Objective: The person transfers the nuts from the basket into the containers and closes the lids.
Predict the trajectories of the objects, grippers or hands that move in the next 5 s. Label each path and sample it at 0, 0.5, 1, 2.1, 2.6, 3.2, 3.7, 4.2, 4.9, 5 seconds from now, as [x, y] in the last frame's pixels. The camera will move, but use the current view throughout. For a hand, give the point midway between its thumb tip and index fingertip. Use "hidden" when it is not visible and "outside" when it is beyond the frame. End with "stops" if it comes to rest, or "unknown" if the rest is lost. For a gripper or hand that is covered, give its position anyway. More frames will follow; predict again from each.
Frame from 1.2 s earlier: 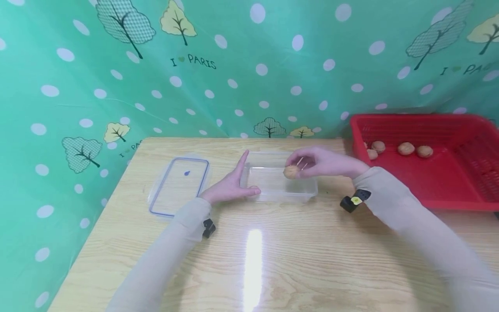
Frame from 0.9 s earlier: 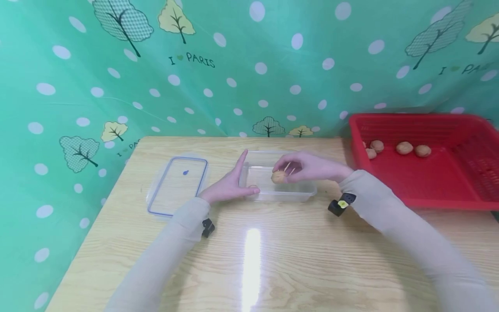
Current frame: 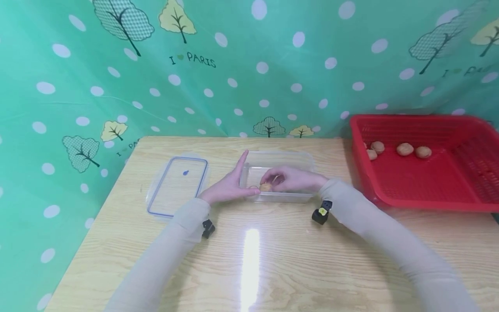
right hand: [263, 189] [264, 191] [265, 191] [284, 177] [300, 175] [316, 166] [335, 160] [355, 150] [373, 140] [375, 141]

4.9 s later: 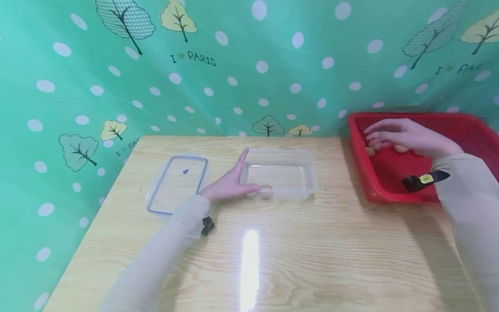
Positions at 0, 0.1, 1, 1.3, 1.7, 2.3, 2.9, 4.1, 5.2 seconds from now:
light brown walnut: [401, 147] [401, 147] [401, 147] [401, 147] [401, 147] [401, 146] [393, 149] [388, 144] [377, 127]
right hand: [371, 137] [373, 138] [384, 140] [392, 139] [404, 137] [406, 140] [393, 149] [390, 145] [379, 125]

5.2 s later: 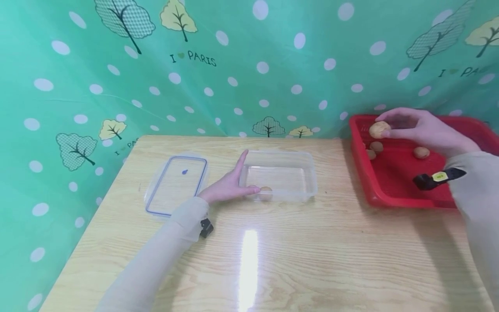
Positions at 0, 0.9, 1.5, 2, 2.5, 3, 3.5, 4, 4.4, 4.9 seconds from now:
light brown walnut: [380, 130] [346, 139] [315, 153] [295, 168] [280, 180] [278, 185] [279, 189] stops
right hand: [381, 128] [345, 137] [314, 151] [293, 169] [277, 180] [274, 186] [276, 190] [273, 189] [274, 184] [283, 180]

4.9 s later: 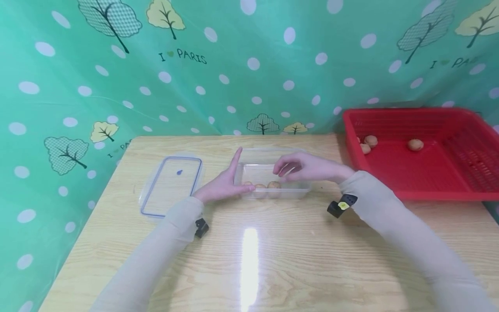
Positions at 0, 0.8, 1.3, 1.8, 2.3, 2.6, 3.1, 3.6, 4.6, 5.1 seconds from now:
right hand: [277, 177] [302, 160] [323, 148] [342, 138] [358, 129] [362, 131] [377, 131] [392, 132] [412, 133] [419, 136]

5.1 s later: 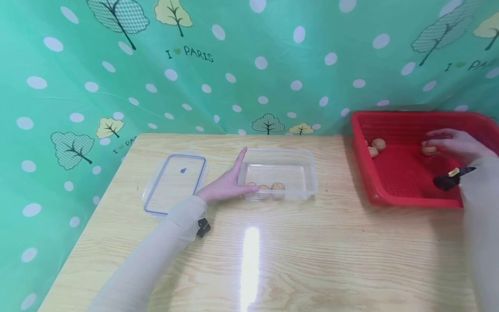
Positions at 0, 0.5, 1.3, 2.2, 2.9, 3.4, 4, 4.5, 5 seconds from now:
light brown walnut: [429, 149] [428, 154] [410, 153] [391, 138] [384, 133] [370, 131] [355, 134] [337, 141] [315, 153]
right hand: [430, 140] [425, 151] [410, 154] [394, 137] [386, 134] [372, 130] [356, 134] [336, 140] [314, 151]

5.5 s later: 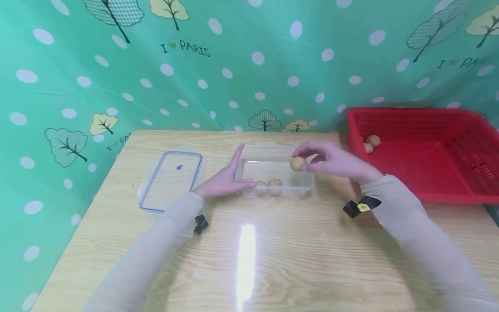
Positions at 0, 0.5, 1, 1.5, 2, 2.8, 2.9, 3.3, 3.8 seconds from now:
light brown walnut: [298, 163] [289, 175] [289, 180] [291, 185] stops
right hand: [296, 163] [286, 174] [286, 180] [288, 181] [288, 178] [304, 161] [307, 159] [320, 152] [342, 137]

